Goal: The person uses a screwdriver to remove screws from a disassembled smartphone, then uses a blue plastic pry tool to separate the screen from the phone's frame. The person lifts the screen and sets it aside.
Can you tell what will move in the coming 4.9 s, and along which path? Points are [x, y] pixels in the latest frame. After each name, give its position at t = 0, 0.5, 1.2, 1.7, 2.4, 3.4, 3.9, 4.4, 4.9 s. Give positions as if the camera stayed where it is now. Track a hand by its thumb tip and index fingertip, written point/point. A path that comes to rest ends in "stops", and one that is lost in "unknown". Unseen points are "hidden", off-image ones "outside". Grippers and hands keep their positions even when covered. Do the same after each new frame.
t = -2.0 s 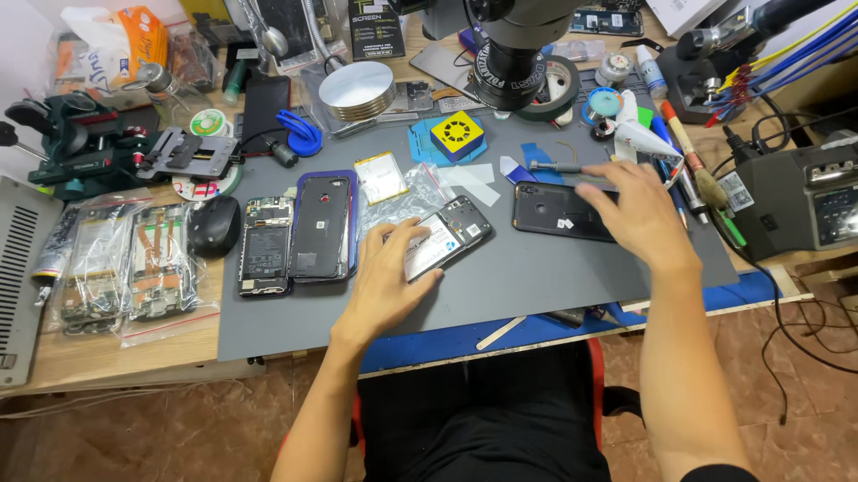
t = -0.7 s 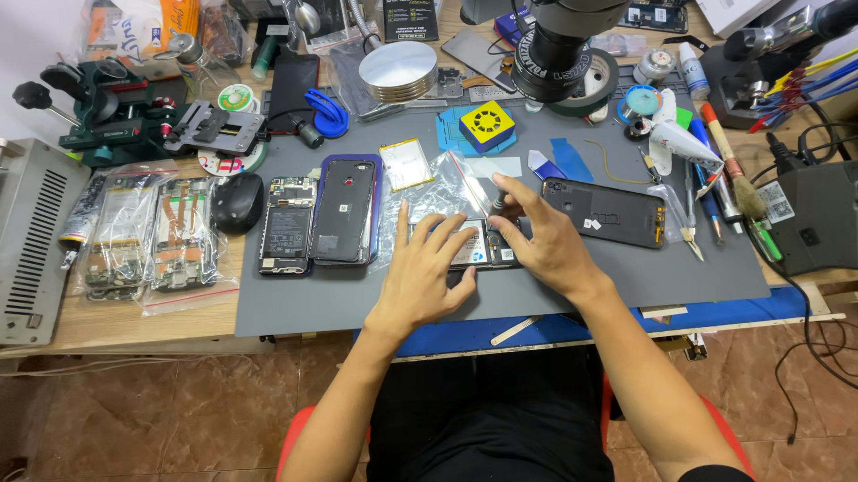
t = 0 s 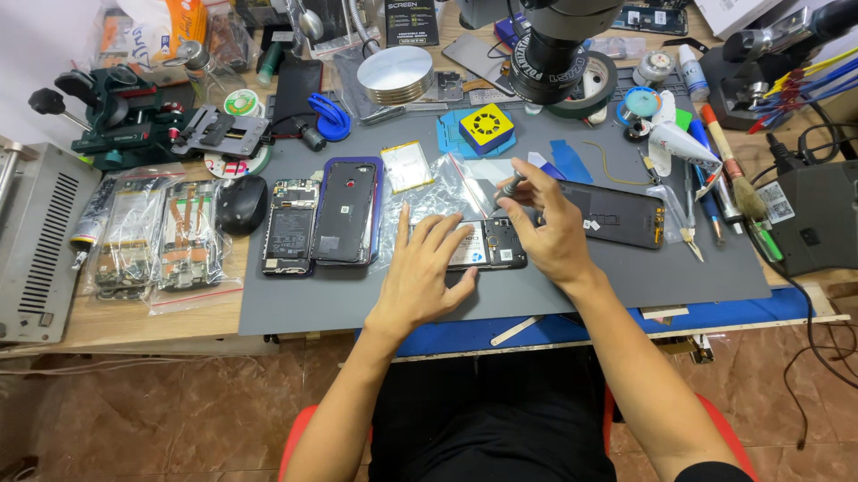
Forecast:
small silver screwdriver: [508, 189] [493, 199] [485, 202] [482, 203] [486, 204] [497, 200] [536, 209] [514, 218] [515, 217]
left hand: [475, 270]/[471, 226] [474, 269]/[458, 208] [472, 270]/[454, 209] [473, 270]/[455, 209] [453, 228]/[462, 210] [483, 223]/[482, 217] [439, 181]/[431, 182] [416, 177]/[418, 175] [462, 224]/[479, 213]
right hand: [508, 200]/[519, 158] [487, 214]/[489, 173] [485, 193]/[512, 188] [491, 200]/[499, 194] [499, 215]/[492, 198] [499, 203]/[512, 187] [528, 219]/[537, 206] [514, 219]/[536, 214] [514, 220]/[521, 206]

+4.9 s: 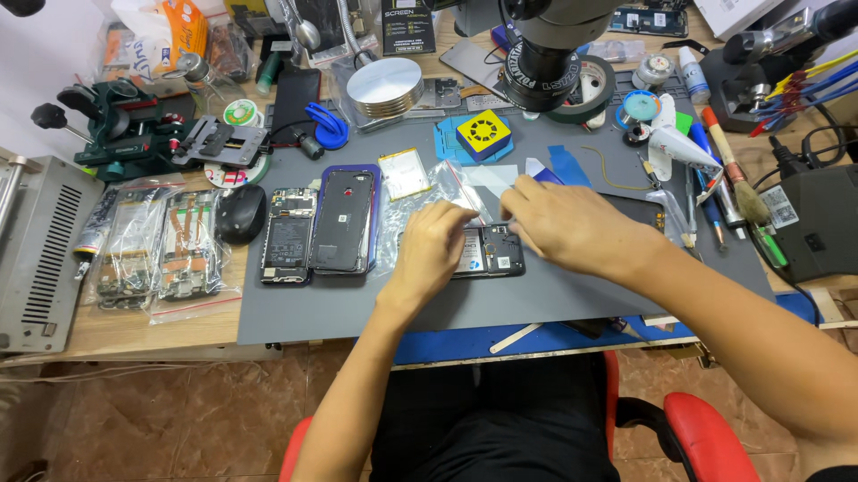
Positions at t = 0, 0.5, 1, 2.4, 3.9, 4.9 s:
small silver screwdriver: [511, 222] [514, 225] [522, 209] hidden [538, 249] hidden
left hand: [459, 229]/[475, 217] [463, 233]/[477, 222] [490, 241]/[488, 224] [468, 265]/[475, 253] [479, 240]/[472, 241] [427, 219]/[431, 210]
right hand: [510, 224]/[517, 211] [513, 238]/[514, 211] [517, 217]/[519, 204] [493, 260]/[499, 252] [529, 257]/[539, 246] [520, 265]/[512, 245]

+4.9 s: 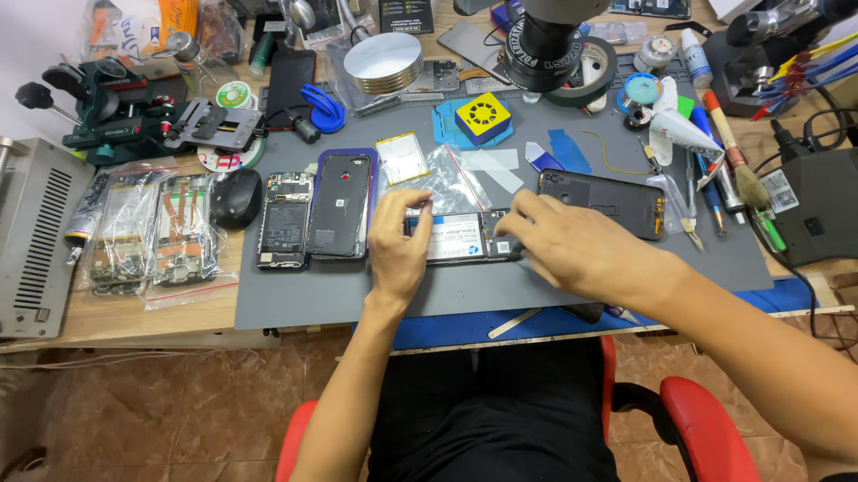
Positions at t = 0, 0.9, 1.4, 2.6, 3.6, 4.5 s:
small silver screwdriver: hidden [539, 231] [656, 167] [527, 224] [524, 212] [633, 194]
left hand: [427, 204]/[431, 195] [500, 253]/[502, 244] [540, 205]/[548, 206] [459, 220]/[475, 205] [465, 224]/[478, 210] [570, 209]/[561, 205]
right hand: [520, 250]/[513, 230] [531, 237]/[539, 228] [649, 167]/[657, 162] [520, 227]/[540, 204] [532, 220]/[529, 204] [623, 196]/[631, 189]

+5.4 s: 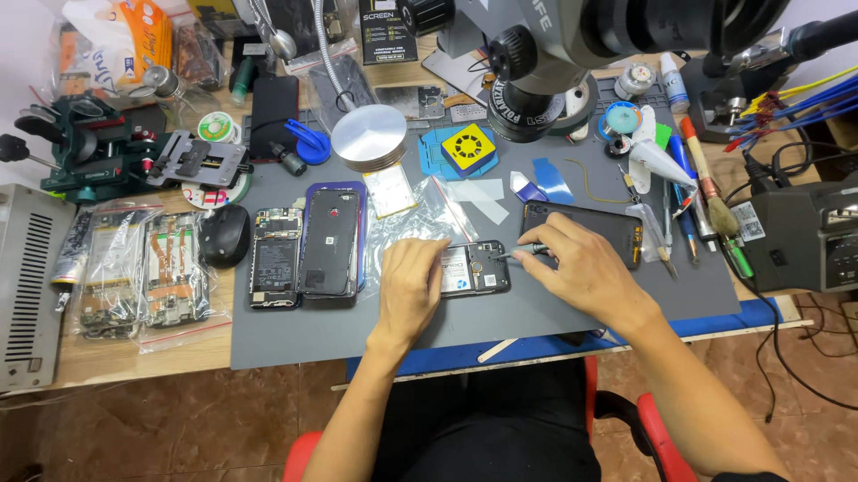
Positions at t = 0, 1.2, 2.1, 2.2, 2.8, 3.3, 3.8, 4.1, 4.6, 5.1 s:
small silver screwdriver: [528, 249] [520, 241] [533, 248] [559, 244] [577, 229] [533, 234] [526, 233] [516, 236] hidden hidden
left hand: [436, 257]/[448, 242] [437, 258]/[447, 244] [493, 263]/[489, 255] [502, 256]/[496, 254] [481, 242]/[490, 223] [435, 254]/[443, 235] [433, 253]/[441, 237] [433, 255]/[442, 237] [434, 256]/[441, 238] [459, 243]/[466, 227]
right hand: [521, 255]/[526, 246] [504, 240]/[526, 240] [517, 242]/[537, 245] [535, 235]/[555, 242] [566, 236]/[573, 224] [522, 235]/[530, 229] [518, 235]/[527, 227] [511, 242]/[518, 231] [504, 242]/[508, 229] [503, 239]/[491, 217]

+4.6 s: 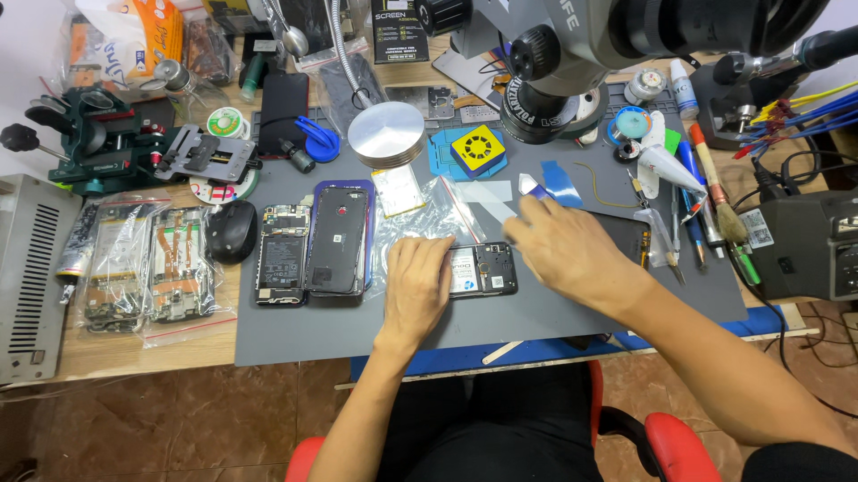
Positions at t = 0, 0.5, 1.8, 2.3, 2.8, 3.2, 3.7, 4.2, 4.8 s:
small silver screwdriver: hidden hidden [525, 232] [503, 234] [480, 237] [487, 242] [508, 233] [560, 234] [550, 231]
left hand: [445, 256]/[453, 239] [470, 244]/[478, 228] [465, 236]/[468, 233] [464, 240]/[469, 234] [468, 235]/[473, 231] [472, 240]/[476, 233] [482, 246]/[486, 238] stops
right hand: [515, 244]/[520, 231] [515, 241]/[504, 219] [514, 232]/[517, 228] [487, 243]/[492, 216] [492, 229]/[500, 212] [506, 234]/[510, 217] [509, 234]/[514, 220] [553, 239]/[554, 227] [544, 237]/[545, 224]

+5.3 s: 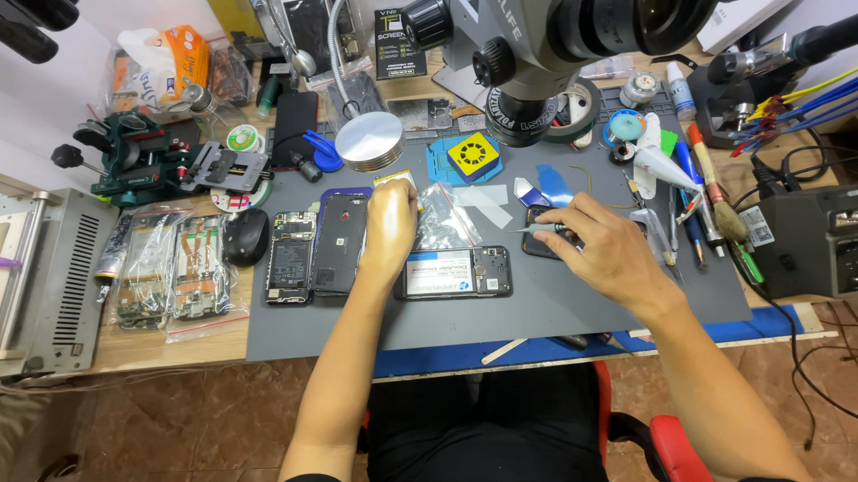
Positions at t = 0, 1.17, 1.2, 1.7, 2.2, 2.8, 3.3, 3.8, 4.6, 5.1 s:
small silver screwdriver: [550, 228] [534, 243] [531, 243] [516, 237] [494, 244] hidden hidden [607, 217] [532, 257] [535, 272]
left hand: [411, 203]/[413, 199] [456, 245]/[474, 232] [454, 250]/[472, 238] [456, 258]/[469, 249] [476, 254]/[479, 248] [486, 253]/[479, 246] [488, 252]/[485, 247] [536, 247]/[527, 243] [456, 261]/[466, 250] [463, 268]/[466, 253]
right hand: [541, 232]/[543, 224] [523, 246]/[527, 237] [519, 247]/[522, 238] [506, 239]/[512, 233] [494, 249]/[501, 236] [475, 232]/[493, 215] [494, 242]/[490, 227] [602, 216]/[603, 210] [519, 257]/[525, 252] [524, 271]/[532, 268]

